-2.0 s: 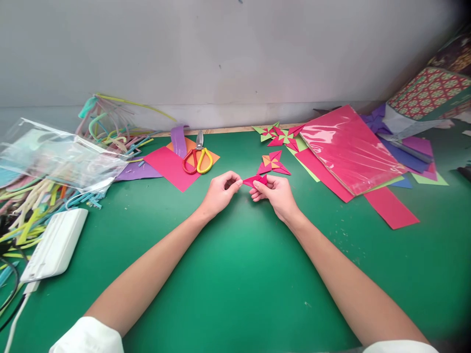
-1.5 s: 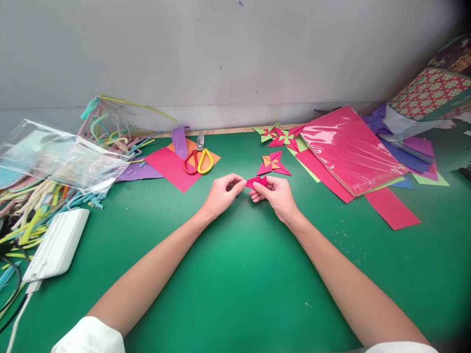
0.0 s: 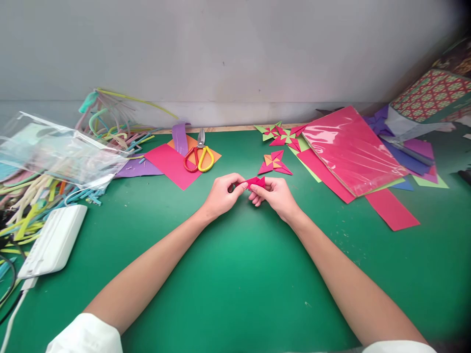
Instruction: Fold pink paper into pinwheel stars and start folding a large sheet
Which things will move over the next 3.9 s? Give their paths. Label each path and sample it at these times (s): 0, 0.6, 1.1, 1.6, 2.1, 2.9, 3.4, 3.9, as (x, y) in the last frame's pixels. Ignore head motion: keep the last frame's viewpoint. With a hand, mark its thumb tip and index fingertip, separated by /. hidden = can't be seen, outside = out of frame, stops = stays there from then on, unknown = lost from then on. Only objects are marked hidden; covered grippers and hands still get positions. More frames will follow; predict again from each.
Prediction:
small folded pink paper piece: (255, 182) (256, 183) (255, 183) (255, 183) (252, 181) (250, 179) (251, 177) (252, 173)
right hand: (250, 185)/(248, 188) (249, 186)/(251, 191) (249, 186)/(249, 191) (247, 189)/(249, 191) (248, 187)/(249, 188) (249, 187)/(249, 183) (251, 183)/(252, 185) (257, 178)/(258, 177)

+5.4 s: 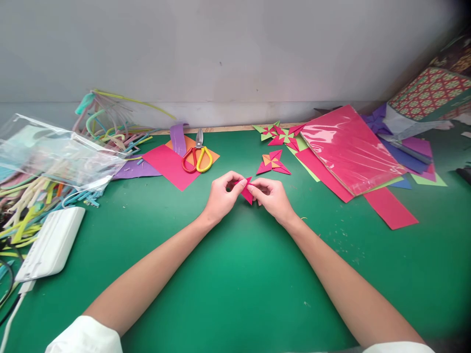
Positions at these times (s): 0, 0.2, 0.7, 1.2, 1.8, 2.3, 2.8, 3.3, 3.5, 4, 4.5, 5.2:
small folded pink paper piece: (247, 191) (246, 189) (245, 187) (251, 189) (249, 182) (250, 193) (253, 199) (253, 198) (251, 193) (248, 187) (251, 187) (250, 183)
left hand: (248, 181)/(245, 185) (247, 180)/(244, 184) (247, 180)/(245, 183) (246, 180)/(248, 172) (252, 183)/(245, 177) (252, 186)/(248, 193) (256, 191)/(252, 198) (256, 191)/(251, 198) (253, 187)/(248, 194) (245, 178)/(245, 189) (250, 184)/(246, 192) (250, 185)/(245, 192)
right hand: (247, 187)/(247, 191) (247, 186)/(248, 189) (246, 187)/(245, 189) (255, 183)/(247, 180) (251, 182)/(250, 180) (251, 184)/(251, 185) (255, 181)/(256, 188) (255, 180)/(256, 189) (256, 179)/(255, 191) (246, 190)/(250, 195) (251, 183)/(257, 195) (249, 185)/(253, 194)

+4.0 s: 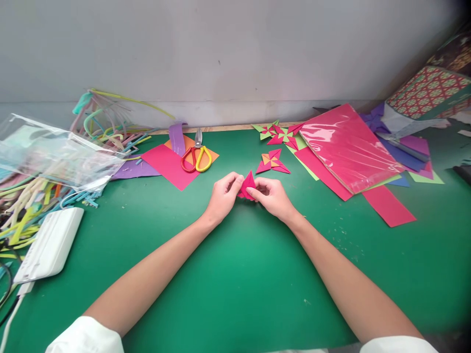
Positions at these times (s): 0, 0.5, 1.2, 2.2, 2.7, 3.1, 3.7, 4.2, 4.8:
small folded pink paper piece: (247, 186) (250, 186) (250, 182) (284, 159) (273, 163) (279, 164) (279, 163) (281, 158) (282, 159)
pink and orange pinwheel star: (272, 162) (272, 162) (272, 162) (274, 162) (250, 191) (251, 191) (248, 191) (241, 179) (254, 195)
left hand: (245, 177)/(244, 188) (249, 183)/(245, 191) (250, 184)/(245, 191) (255, 194)/(262, 179) (246, 186)/(252, 175) (253, 193)/(257, 182) (253, 192)/(250, 173) (234, 170)/(234, 174) (249, 186)/(248, 169)
right hand: (245, 189)/(249, 194) (250, 182)/(257, 194) (248, 184)/(253, 193) (283, 161)/(283, 154) (282, 162)/(269, 162) (277, 165)/(276, 159) (279, 165)/(281, 160) (282, 162)/(279, 160) (288, 159)/(280, 162)

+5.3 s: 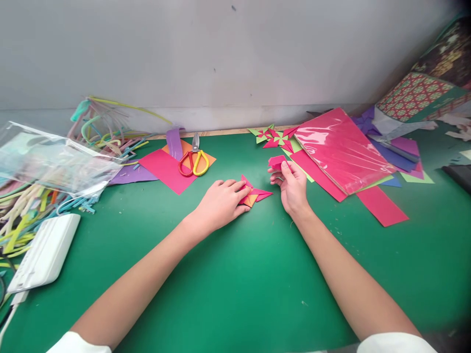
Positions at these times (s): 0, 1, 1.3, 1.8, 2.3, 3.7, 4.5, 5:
small folded pink paper piece: (277, 163) (270, 169) (252, 197) (254, 193) (254, 193) (250, 191) (252, 185) (253, 185)
pink and orange pinwheel star: (249, 195) (241, 181) (236, 173) (234, 172) (235, 172) (236, 174) (238, 175) (239, 176)
left hand: (249, 208)/(254, 192) (245, 193)/(246, 189) (243, 187)/(239, 178) (241, 186)/(241, 176) (241, 186)/(241, 176) (242, 187)/(237, 162) (243, 186)/(241, 168) (240, 185)/(244, 178)
right hand: (283, 161)/(276, 166) (275, 167)/(272, 175) (257, 192)/(253, 196) (260, 187)/(252, 190) (260, 188)/(250, 184) (255, 187)/(247, 181) (257, 183)/(251, 180) (258, 183)/(255, 182)

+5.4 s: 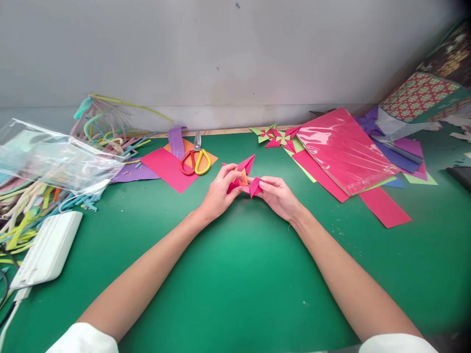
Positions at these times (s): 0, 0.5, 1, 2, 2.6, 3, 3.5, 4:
small folded pink paper piece: (255, 186) (267, 170) (263, 179) (253, 190) (253, 191) (254, 188) (255, 182) (257, 182)
left hand: (241, 187)/(245, 179) (240, 185)/(241, 179) (243, 189)/(246, 182) (242, 189)/(247, 183) (244, 189)/(247, 183) (245, 188)/(246, 168) (244, 179)/(239, 183) (243, 179)/(239, 182)
right hand: (259, 183)/(256, 186) (272, 169)/(269, 168) (260, 178)/(258, 180) (255, 182)/(253, 190) (252, 182)/(252, 189) (254, 179)/(253, 185) (259, 176)/(258, 181) (263, 174)/(260, 177)

